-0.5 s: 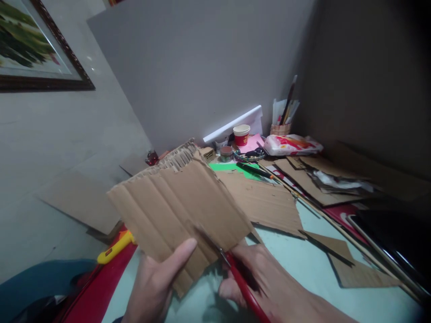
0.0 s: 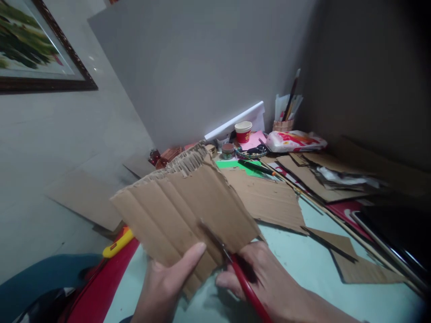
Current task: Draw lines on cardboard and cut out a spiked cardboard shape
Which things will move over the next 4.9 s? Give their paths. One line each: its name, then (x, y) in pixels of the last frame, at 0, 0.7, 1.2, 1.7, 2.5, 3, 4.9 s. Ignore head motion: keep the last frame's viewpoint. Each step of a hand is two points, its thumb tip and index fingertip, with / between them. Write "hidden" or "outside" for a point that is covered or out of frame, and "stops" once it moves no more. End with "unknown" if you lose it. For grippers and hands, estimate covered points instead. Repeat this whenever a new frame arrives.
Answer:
square cardboard piece with torn edge: (187, 215) (189, 223) hidden hidden (178, 221) (175, 223) (171, 218)
red-handled scissors: (232, 260) (226, 254) (223, 258) (224, 261) (218, 259) (224, 259) (262, 233)
left hand: (199, 238)/(196, 228) (185, 217)/(173, 204) unknown
right hand: (215, 274)/(241, 282) (207, 257)/(235, 273) (206, 265)/(220, 242) (215, 283)/(225, 256) (220, 302)/(225, 280) (220, 278)/(231, 279) (239, 237)/(253, 253)

